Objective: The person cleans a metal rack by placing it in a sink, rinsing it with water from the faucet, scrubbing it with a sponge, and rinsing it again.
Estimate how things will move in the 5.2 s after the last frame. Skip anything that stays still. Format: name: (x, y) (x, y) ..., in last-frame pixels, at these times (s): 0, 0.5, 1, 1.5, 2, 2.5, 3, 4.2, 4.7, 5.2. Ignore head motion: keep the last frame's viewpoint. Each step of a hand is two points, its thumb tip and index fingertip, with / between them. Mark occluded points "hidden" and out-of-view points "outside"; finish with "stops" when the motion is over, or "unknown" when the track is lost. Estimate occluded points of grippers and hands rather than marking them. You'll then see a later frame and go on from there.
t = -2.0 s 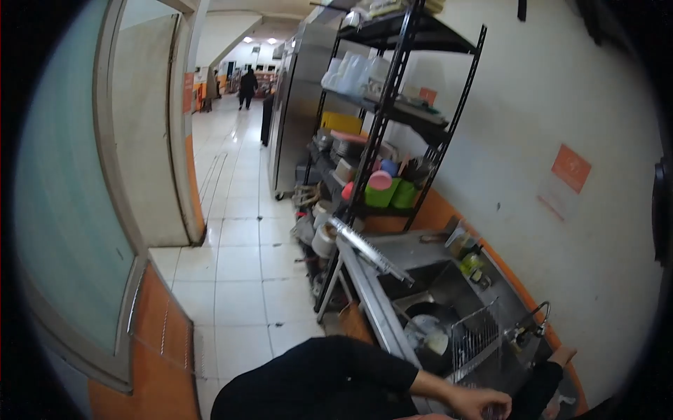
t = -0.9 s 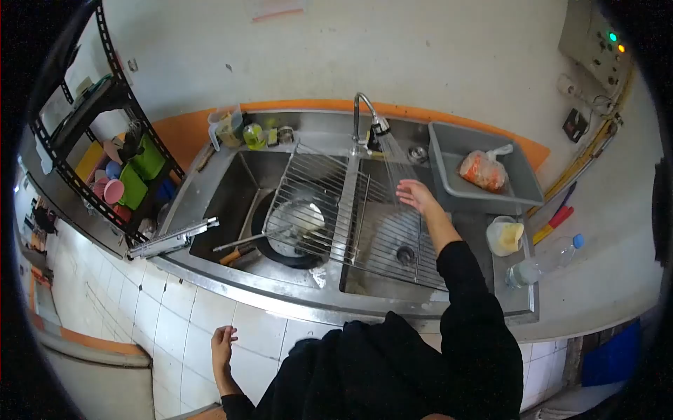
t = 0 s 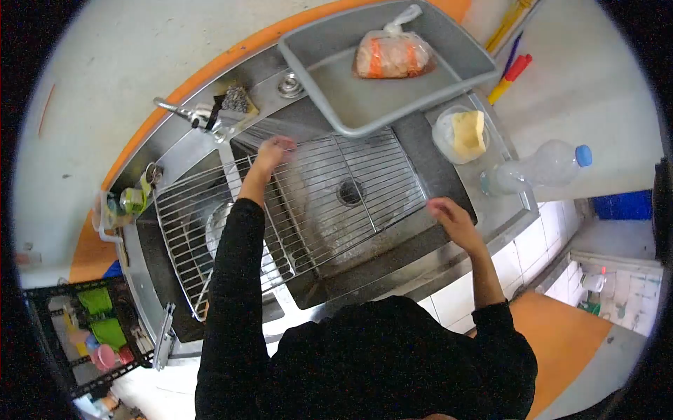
metal wire rack: (294, 213) (294, 213) (294, 213) (294, 213) (294, 213) (294, 213) (294, 213) (261, 196) (242, 211) (241, 224)
flexible chrome faucet with spray head: (197, 117) (196, 115) (191, 134) (195, 119) (207, 102) (189, 135) (175, 145) (176, 148) (155, 161) (150, 161)
left hand: (286, 140)/(292, 137) (186, 115)/(214, 104) (187, 120)/(203, 124) (189, 104)/(211, 109) (204, 90)/(208, 98) (188, 129)/(197, 129) (296, 277)/(280, 248) (250, 239)/(242, 218) (186, 222)/(165, 209) (176, 254)/(179, 254)
right hand: (432, 207)/(429, 200) (408, 213)/(405, 207) (380, 205)/(377, 199) (331, 214)/(328, 213) (354, 224)/(352, 221) (308, 184)/(304, 183) (164, 160)/(170, 136) (176, 171)/(172, 137) (143, 185)/(153, 152) (140, 186)/(150, 159)

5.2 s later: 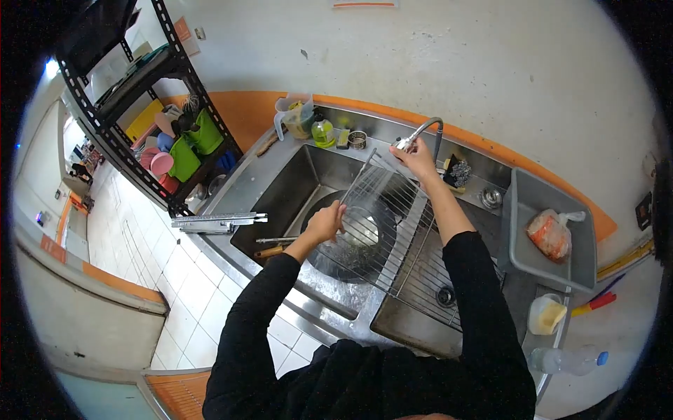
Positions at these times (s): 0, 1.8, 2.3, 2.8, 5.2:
metal wire rack: (404, 241) hidden (389, 256) stops
flexible chrome faucet with spray head: (407, 143) (443, 165) stops

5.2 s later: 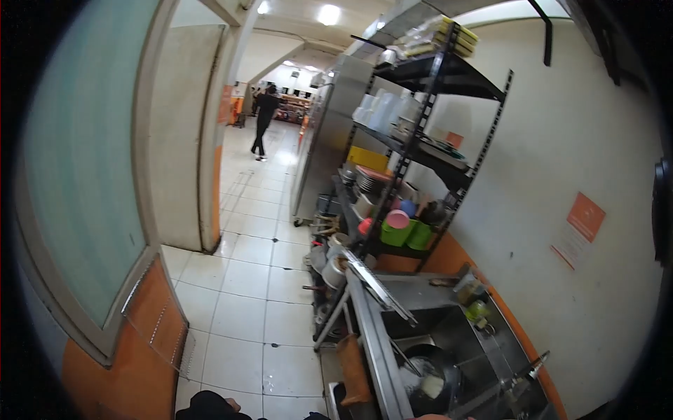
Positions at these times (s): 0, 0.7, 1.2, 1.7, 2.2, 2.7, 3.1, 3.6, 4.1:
metal wire rack: (494, 407) (494, 407) (494, 407) (494, 407) (494, 407) (485, 398) (478, 398) (479, 402) (473, 409)
flexible chrome faucet with spray head: (531, 371) (531, 371) (528, 363) (530, 376) (526, 361) (525, 353) (524, 352) (524, 361) (528, 368)

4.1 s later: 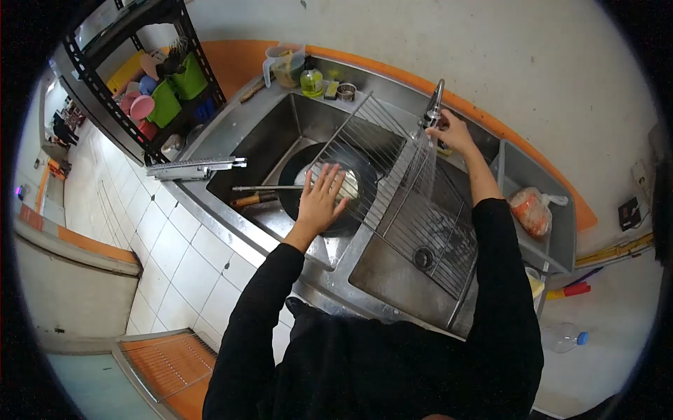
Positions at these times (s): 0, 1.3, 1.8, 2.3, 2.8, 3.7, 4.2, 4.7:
metal wire rack: (397, 199) (377, 212) (375, 217) (377, 225) (387, 232) stops
flexible chrome faucet with spray head: (432, 112) (414, 108) (399, 96) (422, 112) (449, 120) (442, 117) stops
left hand: (348, 195)/(344, 169) (335, 155)/(332, 148) (360, 106)/(360, 113) (353, 116)/(357, 103) (420, 145)/(421, 141) (433, 162)/(437, 165) (437, 143)/(442, 142) (410, 152)/(408, 140)
right hand: (424, 128)/(434, 110) (400, 116)/(417, 103) (384, 99)/(406, 95) (414, 123)/(427, 110) (447, 135)/(452, 121) (419, 265)/(419, 263) (423, 301)/(426, 291) (439, 194)/(436, 193)

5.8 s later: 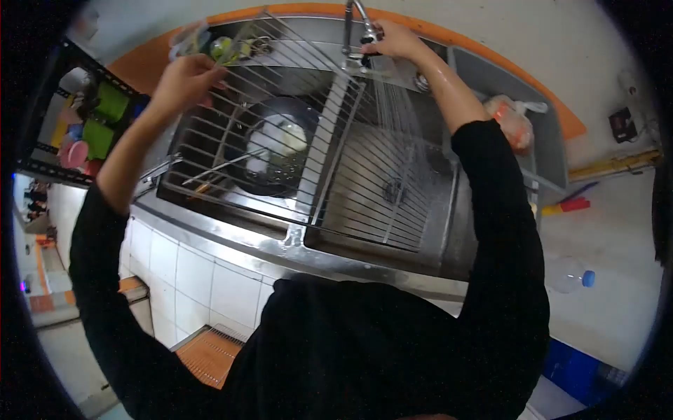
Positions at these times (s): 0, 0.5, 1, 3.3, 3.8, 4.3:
metal wire rack: (310, 152) (300, 144) (293, 143) (206, 168) (229, 143) (257, 151)
left hand: (224, 65)/(218, 73) (193, 54)/(188, 65) (184, 45)/(193, 60) unknown
right hand: (360, 48)/(372, 24) (363, 49)/(365, 29) (371, 67)/(390, 37) (388, 48)/(384, 74) (321, 52)/(320, 74) (398, 61)/(395, 61)

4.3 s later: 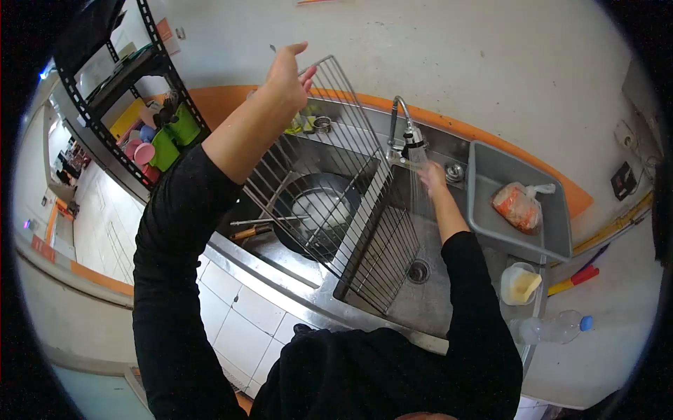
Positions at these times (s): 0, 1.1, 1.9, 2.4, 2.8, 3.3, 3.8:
metal wire rack: (331, 199) (353, 220) (366, 226) stops
flexible chrome faucet with spray head: (412, 136) (385, 128) (365, 120) (358, 118) (401, 132) stops
left hand: (308, 41)/(284, 60) (286, 141)/(288, 157) (349, 193)/(352, 174) (336, 150)/(330, 144) (320, 139)/(317, 143) (401, 167)/(403, 165) (381, 208)/(379, 203)
right hand: (429, 154)/(427, 154) (374, 142)/(388, 126) (349, 124)/(366, 123) (343, 121)/(363, 117) (398, 148)/(403, 130) (394, 153)/(401, 135) (393, 162)/(383, 168)

